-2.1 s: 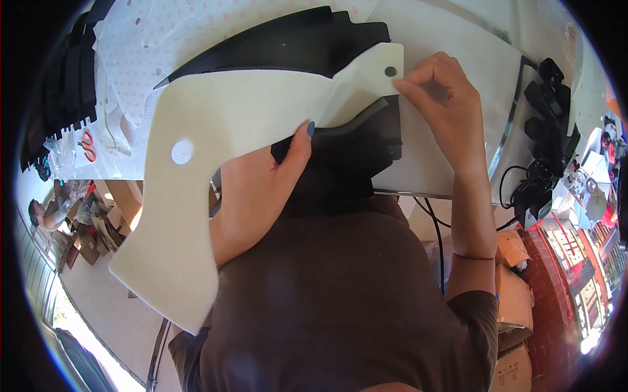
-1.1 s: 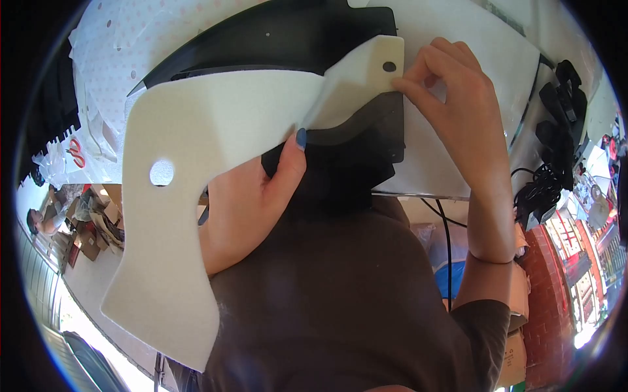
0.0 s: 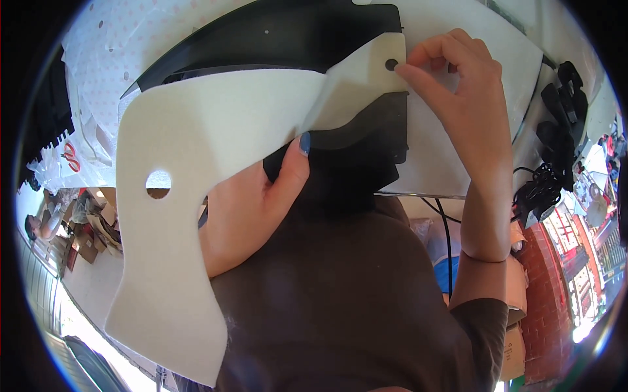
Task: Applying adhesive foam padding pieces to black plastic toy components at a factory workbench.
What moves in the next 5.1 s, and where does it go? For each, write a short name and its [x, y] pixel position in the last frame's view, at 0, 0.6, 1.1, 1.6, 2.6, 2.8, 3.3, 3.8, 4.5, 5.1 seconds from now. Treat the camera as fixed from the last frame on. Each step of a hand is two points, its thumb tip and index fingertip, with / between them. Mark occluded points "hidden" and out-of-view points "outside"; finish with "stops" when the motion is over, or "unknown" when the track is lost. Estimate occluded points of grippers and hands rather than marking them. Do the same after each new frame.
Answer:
black plastic component: [309, 88] [305, 91] [306, 88] [305, 90] [305, 91] [303, 92] [303, 92] [305, 88] [289, 103] [289, 103]
cream zigzag foam pad: [206, 129] [201, 138] [205, 135] [203, 135] [209, 138] [207, 141] [215, 141] [220, 133] [218, 103] [214, 92]
left hand: [300, 145]/[292, 128] [300, 147]/[291, 129] [298, 140]/[289, 122] [285, 141]/[281, 124] [288, 151]/[277, 135] [290, 151]/[279, 132] [300, 151]/[284, 127] [295, 150]/[280, 119] [289, 165]/[230, 123] [154, 145]/[150, 139]
right hand: [411, 70]/[422, 66] [404, 100]/[419, 93] [423, 78]/[438, 63] [415, 76]/[426, 69] [410, 79]/[424, 72] unknown

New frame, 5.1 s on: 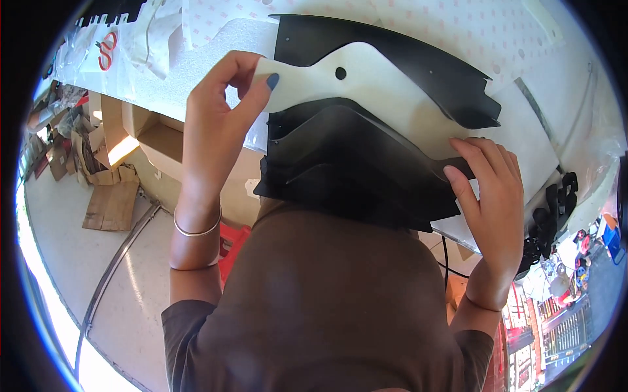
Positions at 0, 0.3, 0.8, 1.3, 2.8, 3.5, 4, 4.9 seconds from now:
black plastic component: [368, 116] [368, 116] [368, 116] [368, 116] [368, 116] [450, 50] [398, 110] [386, 114]
cream zigzag foam pad: [373, 83] [377, 89] [376, 89] [380, 92] [384, 86] [458, 106] [373, 123] [367, 131]
left hand: [266, 84]/[261, 75] [273, 100]/[268, 94] [283, 102]/[270, 97] [287, 102]/[268, 97] [294, 130]/[267, 105] [203, 122]/[225, 84] [255, 95]/[258, 50] unknown
right hand: [450, 171]/[460, 147] [452, 169]/[462, 147] [452, 169]/[461, 147] [380, 155]/[393, 123] [271, 149]/[277, 116] [572, 50]/[586, 73] [464, 199]/[454, 215] unknown

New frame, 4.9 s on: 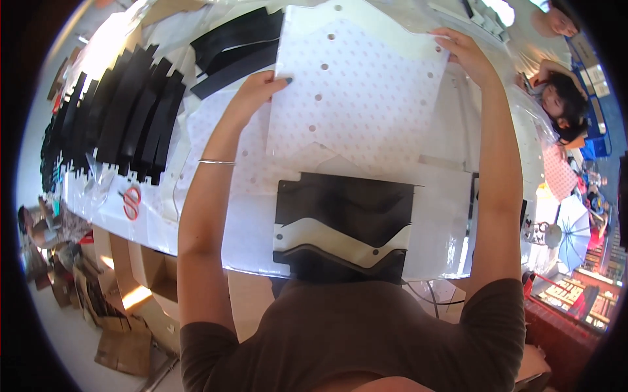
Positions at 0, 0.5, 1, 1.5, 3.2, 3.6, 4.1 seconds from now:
wide cream curved foam pad: hidden hidden hidden hidden [217, 83] [254, 71] [298, 43]
white printed backing sheet: [353, 88] [357, 122] [356, 125] [359, 115] [357, 96] stops
white printed backing sheet: [240, 142] [240, 142] [240, 142] [240, 142] [256, 131] stops
left hand: [286, 83]/[286, 83] [268, 48]/[276, 46] [286, 45]/[294, 46] [293, 49]/[301, 45] [192, 120]/[188, 122] [192, 112]/[197, 100] [185, 127]/[189, 118]
right hand: [434, 41]/[431, 38] [420, 30]/[414, 29] unknown

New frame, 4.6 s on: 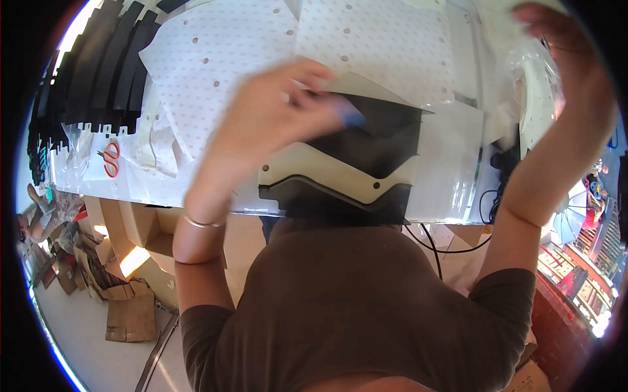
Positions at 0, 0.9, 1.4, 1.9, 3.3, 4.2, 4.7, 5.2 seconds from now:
wide cream curved foam pad: [510, 39] [324, 178] [320, 182] [342, 196] [359, 189] [372, 194] [331, 178] [331, 156]
left hand: [326, 108]/[312, 78] [350, 166]/[356, 144] [349, 173]/[354, 149] [361, 173]/[373, 154] [362, 174]/[376, 154] [366, 173]/[371, 155] [351, 173]/[342, 149] [328, 204]/[275, 172]

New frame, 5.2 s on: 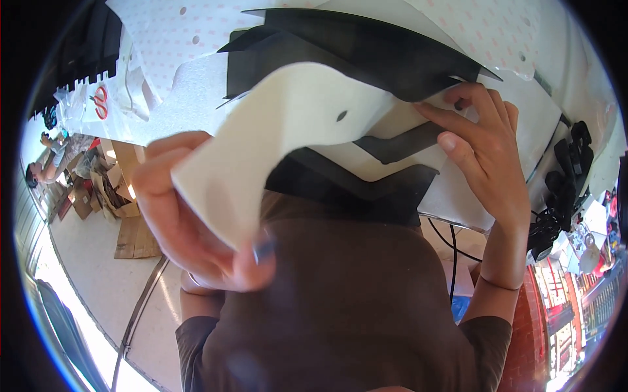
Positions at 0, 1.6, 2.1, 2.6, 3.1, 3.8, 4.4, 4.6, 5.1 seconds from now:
wide cream curved foam pad: [319, 108] [315, 74] [318, 74] [316, 73] [309, 70] [308, 67] [292, 64] [280, 66] [269, 66]
left hand: [279, 206]/[205, 138] [248, 67]/[225, 75] [253, 72]/[227, 76] [254, 70]/[229, 77] [257, 74]/[233, 77] [260, 75]/[239, 75] [262, 75]/[241, 66] [262, 79]/[240, 66] [202, 94]/[199, 83]
right hand: [435, 141]/[432, 113] [436, 147]/[447, 123] [391, 193]/[405, 135] [354, 162]/[387, 108] [317, 142]/[350, 88] [323, 129]/[324, 94] [278, 128]/[311, 66] [257, 112]/[289, 52] [262, 100]/[287, 59]

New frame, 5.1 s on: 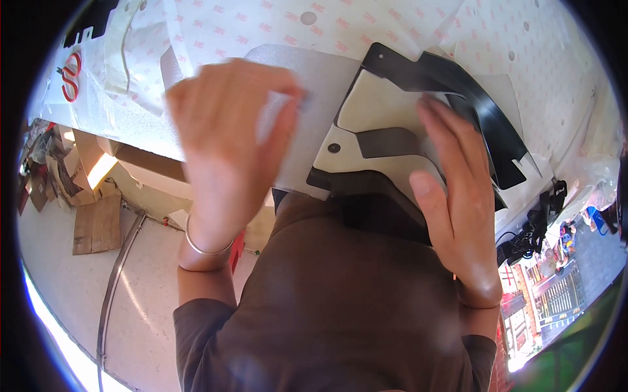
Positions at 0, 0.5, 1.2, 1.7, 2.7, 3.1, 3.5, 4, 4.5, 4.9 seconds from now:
black plastic component: [412, 142] [412, 142] [412, 142] [452, 160] hidden hidden hidden hidden hidden hidden
cream zigzag foam pad: [394, 169] [394, 169] [394, 169] [419, 215] hidden hidden hidden hidden hidden hidden
wide cream curved foam pad: [402, 108] [402, 108] [402, 108] [485, 165] hidden hidden hidden hidden hidden hidden
left hand: [278, 100]/[290, 86] [310, 133]/[343, 115] [324, 126]/[345, 89] [350, 126]/[357, 109] unknown
right hand: [417, 164]/[423, 108] [400, 159]/[406, 118] [449, 176]/[449, 144] [558, 176]/[557, 159] [538, 155]/[533, 151] unknown

